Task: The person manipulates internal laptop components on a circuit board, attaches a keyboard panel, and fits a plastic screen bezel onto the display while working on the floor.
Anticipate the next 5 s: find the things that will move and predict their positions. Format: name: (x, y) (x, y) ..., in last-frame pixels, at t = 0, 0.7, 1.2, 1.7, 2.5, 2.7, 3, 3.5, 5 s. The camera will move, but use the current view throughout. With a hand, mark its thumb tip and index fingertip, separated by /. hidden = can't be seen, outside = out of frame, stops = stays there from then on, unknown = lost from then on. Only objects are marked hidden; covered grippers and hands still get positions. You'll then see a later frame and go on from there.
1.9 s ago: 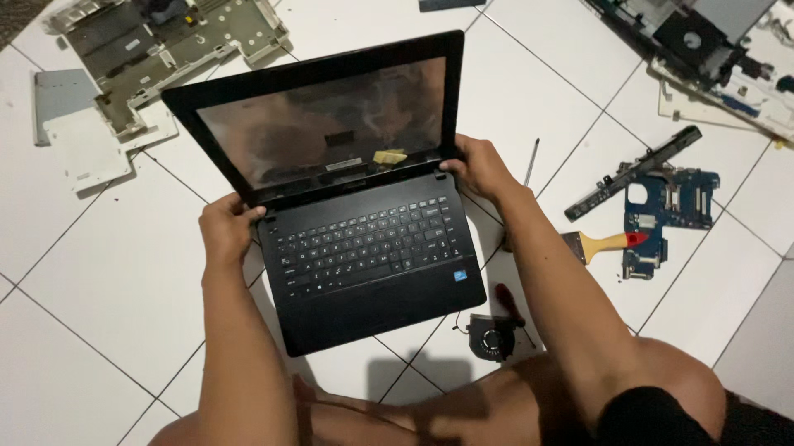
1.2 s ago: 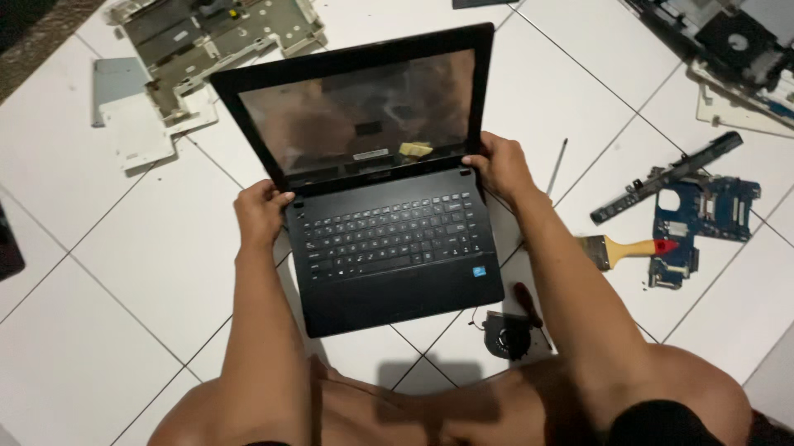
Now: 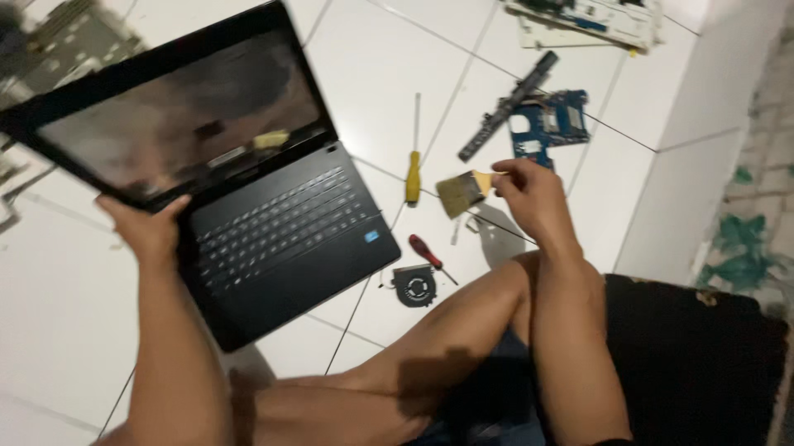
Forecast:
black ASUS laptop: (251, 180) (241, 178) (243, 179) (249, 185) (246, 196) stops
red-handled screwdriver: (429, 255) (429, 255) (429, 255) (429, 255) (457, 181) (505, 149) (500, 137) (498, 142) (472, 138)
paintbrush with red-tipped handle: (478, 186) (493, 196) stops
left hand: (185, 196)/(110, 188) (186, 202)/(116, 200) (192, 211)/(139, 213) (209, 216)/(148, 214) (376, 295)/(375, 287) (368, 306)/(366, 299) (359, 290)/(362, 272) (342, 291)/(350, 255) (382, 219)/(385, 226)
right hand: (496, 177)/(493, 168) (545, 198)/(548, 206) (522, 210)/(534, 223) (453, 225)/(458, 209) (457, 203)/(449, 187) (502, 162)/(503, 138) (502, 147)/(504, 122) (498, 151)/(502, 124) (472, 149)/(472, 124)

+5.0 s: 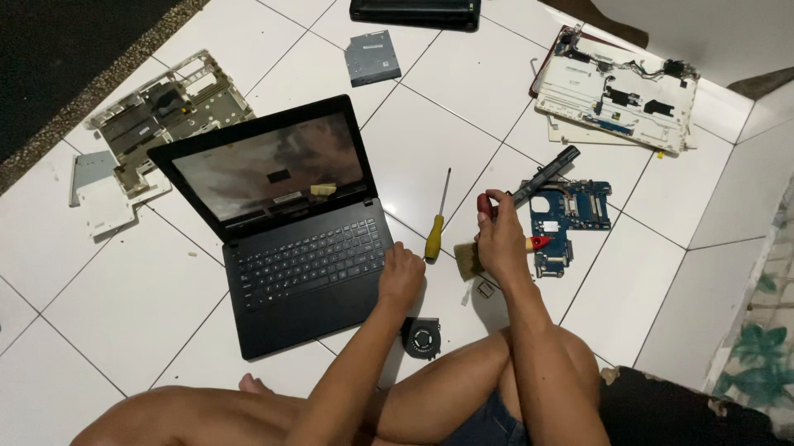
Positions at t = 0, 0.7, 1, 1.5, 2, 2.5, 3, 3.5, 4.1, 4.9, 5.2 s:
red-handled screwdriver: (485, 206) (488, 204) (487, 204) (487, 204) (457, 220) (384, 272) (375, 288) (374, 287) (390, 268) (375, 291) (422, 255)
left hand: (406, 268)/(408, 274) (397, 259)/(394, 243) (403, 257)/(403, 256) (405, 255)/(405, 264) (339, 301)/(342, 301) (357, 284)/(351, 286) (360, 288)/(363, 293) (357, 290)/(360, 293) (352, 282)/(355, 285) (361, 296)/(362, 301) (378, 308)/(387, 291)
right hand: (484, 215)/(488, 195) (487, 214)/(489, 191) (487, 214)/(489, 191) (486, 214)/(486, 193) (459, 227)/(454, 211) (359, 283)/(362, 272) (368, 298)/(365, 291) (354, 294)/(360, 286) (378, 270)/(382, 280) (381, 300)/(379, 297) (426, 273)/(421, 263)

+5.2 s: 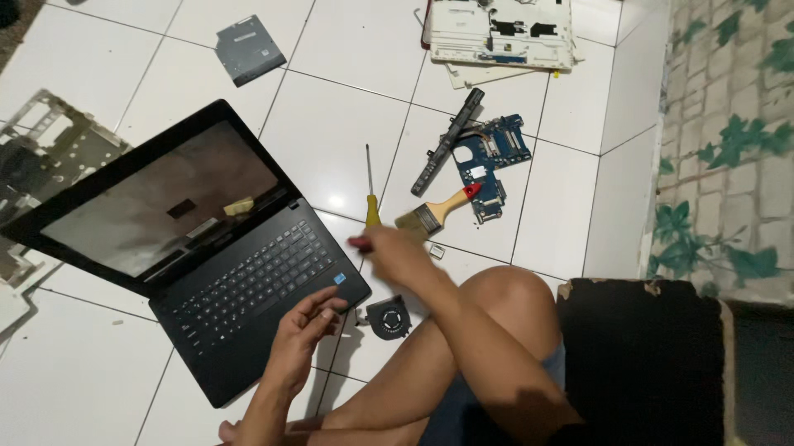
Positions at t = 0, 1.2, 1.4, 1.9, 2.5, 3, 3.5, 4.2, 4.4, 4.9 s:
black ASUS laptop: (220, 250) (220, 250) (219, 252) (252, 269) (263, 298) (274, 300) (281, 300) (281, 299) (276, 295) (256, 254)
red-handled screwdriver: (360, 243) (394, 288) stops
long black laptop battery: (448, 141) (452, 141) (454, 141) (383, 158) (347, 194) (333, 226) (336, 228) (336, 228) (337, 221) (356, 193)
left hand: (331, 311)/(337, 290) (154, 232)/(92, 206) (158, 188)/(89, 139) (167, 229)/(167, 213) (236, 328)/(240, 327) (283, 350)/(293, 342) (314, 363)/(291, 330) (208, 308)/(197, 332) (197, 307)/(184, 323) (216, 319)/(188, 331)
right hand: (370, 259)/(363, 251) (433, 164)/(461, 151) (443, 164)/(449, 164) (367, 181)/(379, 180) (327, 222)/(347, 226) (346, 278)/(367, 200) (345, 275)/(357, 252) (348, 275)/(359, 250) (335, 265)/(354, 246) (343, 215)/(342, 222)

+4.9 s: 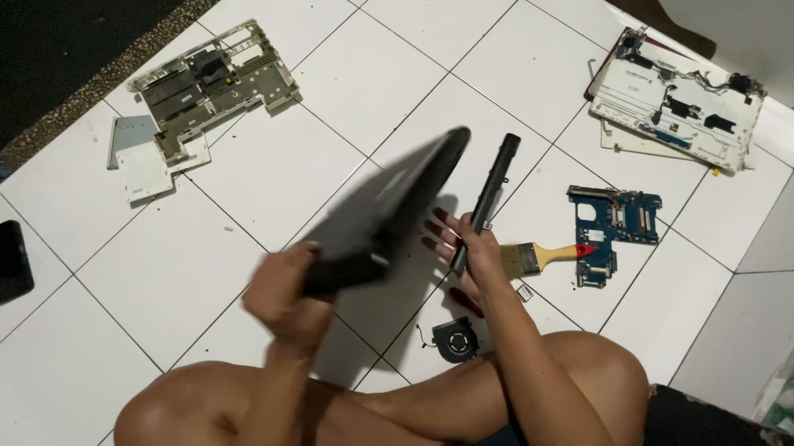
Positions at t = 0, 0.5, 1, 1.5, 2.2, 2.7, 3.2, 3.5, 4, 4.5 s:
black ASUS laptop: (385, 217) (381, 228) (369, 212) (309, 193) (341, 225) (345, 217) (342, 219) (342, 219) (350, 215) (348, 212)
long black laptop battery: (486, 202) (486, 204) (486, 189) (465, 201) (449, 226) (446, 224) (447, 231) (447, 231) (447, 231) (454, 222)
left hand: (343, 258)/(318, 257) (373, 271)/(376, 280) (336, 253)/(345, 256) (273, 224)/(253, 231) (317, 264)/(288, 278) (382, 287)/(359, 235) (375, 281)/(360, 236) (376, 280)/(360, 234) (378, 276)/(367, 233) (309, 242)/(285, 252)
right hand: (465, 216)/(456, 222) (451, 224)/(459, 225) (456, 214)/(458, 223) (459, 219)/(469, 225) (444, 249)/(457, 244) (435, 258)/(455, 253) (398, 273)/(406, 259) (385, 268)/(387, 264) (395, 247)/(397, 251) (438, 238)/(458, 227)

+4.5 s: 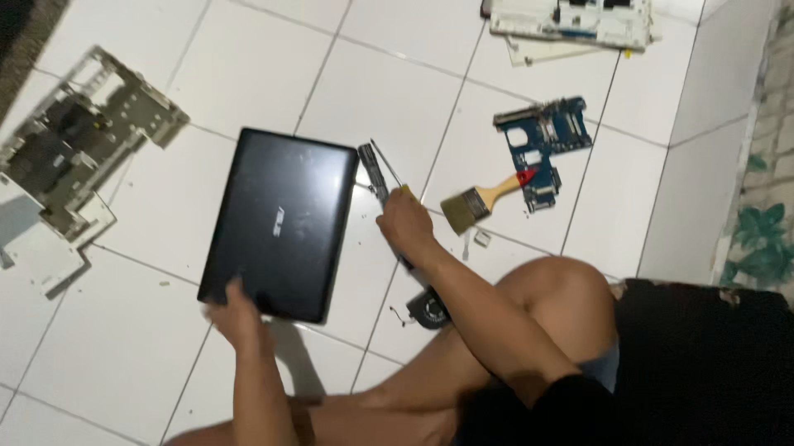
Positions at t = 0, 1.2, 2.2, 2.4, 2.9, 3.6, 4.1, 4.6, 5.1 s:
black ASUS laptop: (279, 223) (258, 171) (258, 171) (258, 171) (258, 171) hidden hidden hidden hidden
long black laptop battery: (383, 198) outside stops
paintbrush with red-tipped handle: (486, 198) (486, 198) (486, 198) (486, 198) (486, 198) (486, 198) (491, 204) (535, 205) (401, 188)
white laptop chassis with red lid: (571, 17) outside (566, 45) (553, 74) (493, 128) (390, 205) (371, 210) (360, 212) (374, 204)
white plastic screen bezel: (547, 53) (547, 53) hidden hidden (513, 32) (427, 53) stops
left hand: (247, 271)/(230, 288) (376, 259)/(354, 244) (377, 256)/(357, 238) (372, 257)/(353, 237) (357, 252)/(344, 238) (325, 250)/(315, 238) (325, 255)/(314, 244) (330, 262)/(321, 245) (324, 258)/(319, 253)
right hand: (379, 216)/(396, 199) (598, 17)/(591, 43) (598, 91)/(600, 84) (581, 118)/(586, 104) (532, 156)/(537, 143) (412, 237)/(417, 240) (511, 202)/(510, 193) (556, 192)/(565, 194) (424, 175)/(426, 171)

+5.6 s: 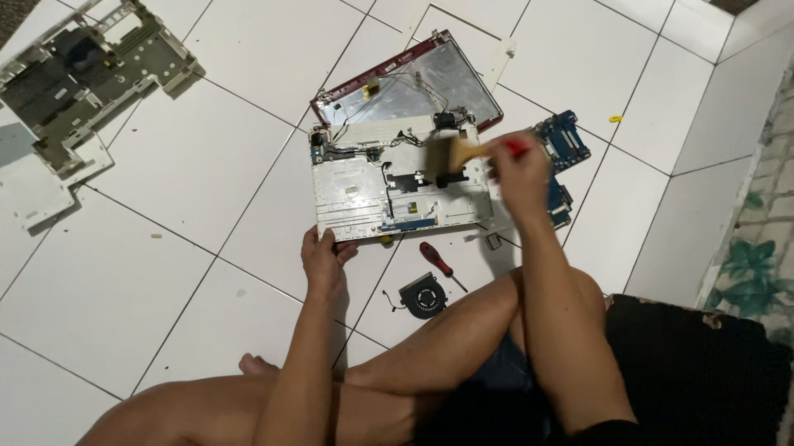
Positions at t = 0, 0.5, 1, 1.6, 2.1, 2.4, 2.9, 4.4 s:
paintbrush with red-tipped handle: (465, 152) (430, 184) (393, 186) (412, 158) (437, 145) (416, 160) (558, 120) (537, 143)
white laptop chassis with red lid: (398, 182) (398, 180) (402, 178) (399, 178) (399, 177) (398, 177) (409, 166) (396, 120)
left hand: (328, 230)/(325, 225) (329, 230)/(327, 225) (330, 230)/(329, 224) (331, 229)/(330, 224) (333, 230)/(332, 225) (336, 229)/(332, 218) (339, 217)/(333, 191) (303, 197)/(293, 168)
right hand: (491, 149)/(492, 148) (460, 164)/(460, 160) (401, 214)/(393, 195) (422, 164)/(429, 157) (442, 154)/(449, 147) (435, 161)/(437, 154) (588, 126)/(591, 125) (411, 151)/(406, 146)

